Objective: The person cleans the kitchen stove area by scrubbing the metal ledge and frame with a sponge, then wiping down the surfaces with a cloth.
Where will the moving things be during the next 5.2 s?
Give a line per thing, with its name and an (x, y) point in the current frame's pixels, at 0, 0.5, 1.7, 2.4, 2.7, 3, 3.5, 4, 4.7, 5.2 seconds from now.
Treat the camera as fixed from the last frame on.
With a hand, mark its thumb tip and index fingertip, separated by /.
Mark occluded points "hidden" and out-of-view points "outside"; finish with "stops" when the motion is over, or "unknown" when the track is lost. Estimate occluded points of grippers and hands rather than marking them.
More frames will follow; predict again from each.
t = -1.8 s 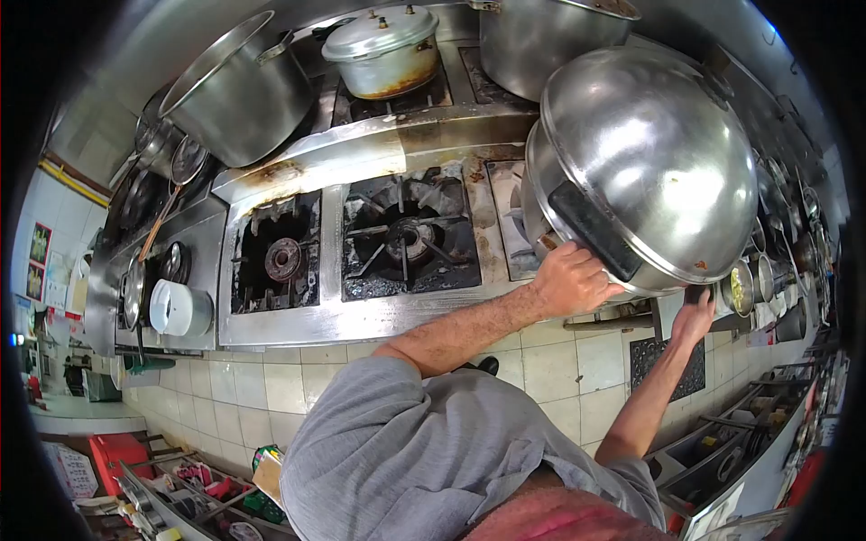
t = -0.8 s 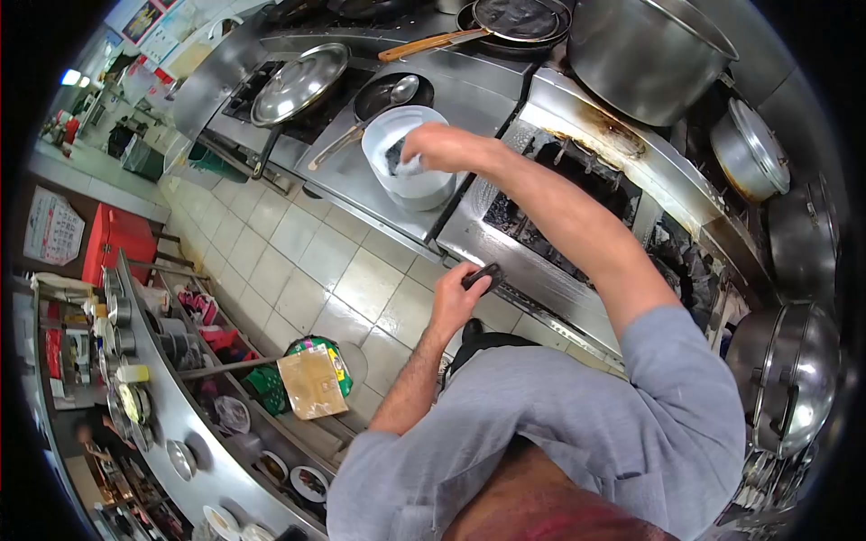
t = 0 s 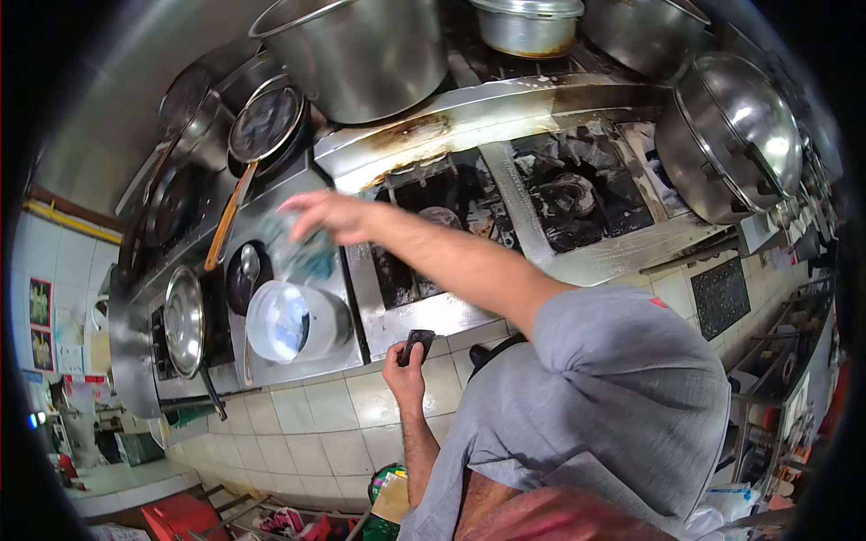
black scouring pad: (417, 346) (477, 283) (573, 203) (599, 190) (655, 184) (653, 191) (651, 202) hidden hidden (578, 122)
green scrubbing cloth: (300, 243) (533, 85) (647, 194) (570, 224) (470, 265) (448, 280) stops
left hand: (416, 345)/(408, 345) (479, 285)/(470, 286) (572, 203)/(568, 199) (585, 217)/(578, 216) (494, 274)/(487, 268) (472, 275)/(451, 270) stops
right hand: (293, 235)/(275, 217) (542, 95)/(529, 81) (647, 188)/(646, 180) (608, 192)/(602, 185) (660, 195)/(654, 182) (643, 194)/(634, 181) (656, 210)/(649, 197) (647, 191)/(637, 181) (653, 214)/(646, 201) (584, 124)/(584, 126)

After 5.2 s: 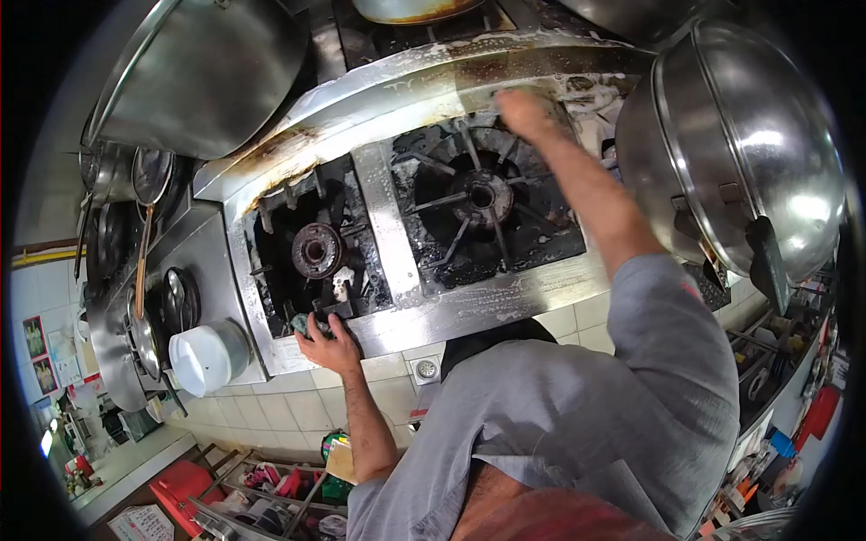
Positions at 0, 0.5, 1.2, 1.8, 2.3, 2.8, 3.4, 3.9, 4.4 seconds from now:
black scouring pad: (498, 100) (502, 97) (471, 96) (505, 93) (533, 91) (512, 92) (485, 94) hidden hidden
right hand: (506, 102)/(508, 104) (506, 101)/(507, 101) (468, 101)/(476, 103) (515, 102)/(518, 101) (530, 100)/(527, 95) (506, 90)/(508, 87) (502, 98)/(492, 91) (483, 106)/(478, 93) unknown

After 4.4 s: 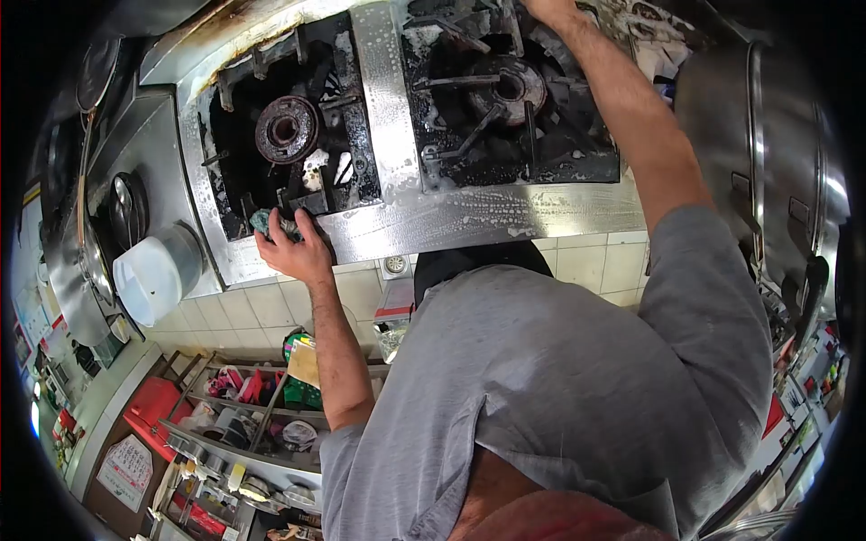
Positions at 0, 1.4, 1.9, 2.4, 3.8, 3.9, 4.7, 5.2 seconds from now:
black scouring pad: hidden hidden hidden hidden hidden (547, 0) outside outside

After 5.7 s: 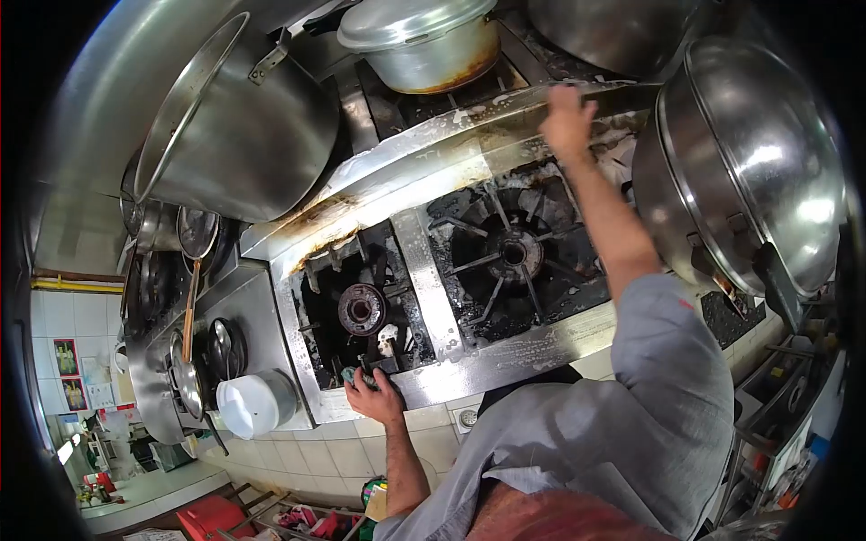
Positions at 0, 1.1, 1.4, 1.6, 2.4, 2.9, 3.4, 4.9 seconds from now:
black scouring pad: (574, 97) (486, 111) (487, 114) (486, 103) hidden hidden hidden hidden
right hand: (546, 120)/(544, 90) (495, 133)/(474, 108) (494, 134)/(476, 113) (490, 125)/(473, 104) (489, 130)/(472, 105) (483, 130)/(472, 111) (514, 124)/(507, 100) (494, 126)/(477, 111)

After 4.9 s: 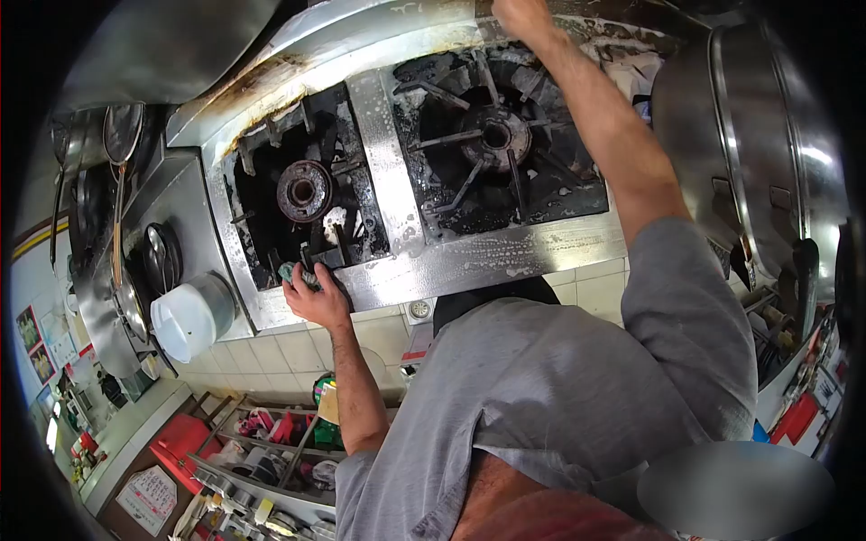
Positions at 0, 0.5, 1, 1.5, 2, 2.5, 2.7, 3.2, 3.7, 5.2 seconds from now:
right hand: outside outside outside (592, 1)/outside outside outside outside outside outside outside

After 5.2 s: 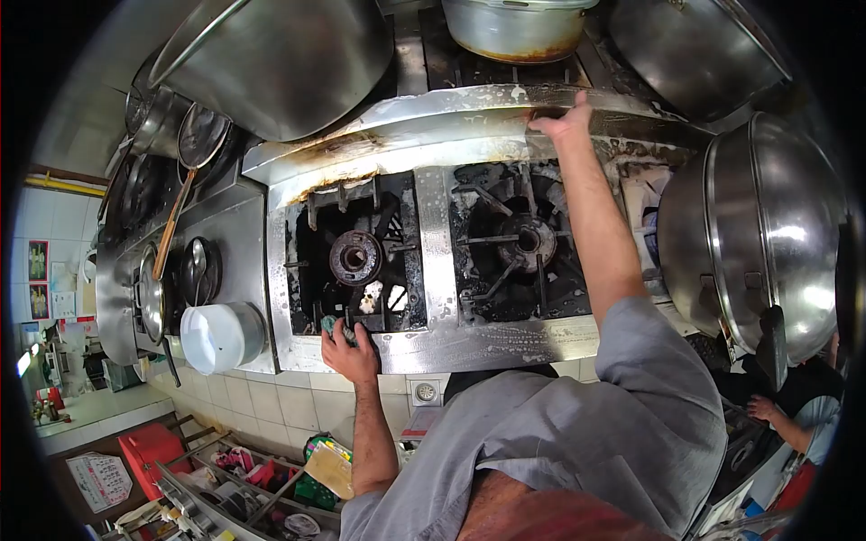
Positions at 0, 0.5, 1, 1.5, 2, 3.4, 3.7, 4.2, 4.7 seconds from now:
black scouring pad: (547, 116) (548, 122) (557, 121) (558, 120) (550, 109) (549, 113) (547, 116) (594, 119) hidden
right hand: (589, 83)/(557, 87) (587, 91)/(560, 90) (598, 93)/(572, 100) (594, 99)/(567, 99) (583, 87)/(550, 93) (584, 87)/(558, 85) (583, 92)/(554, 87) (579, 97)/(606, 121) (543, 93)/(589, 108)

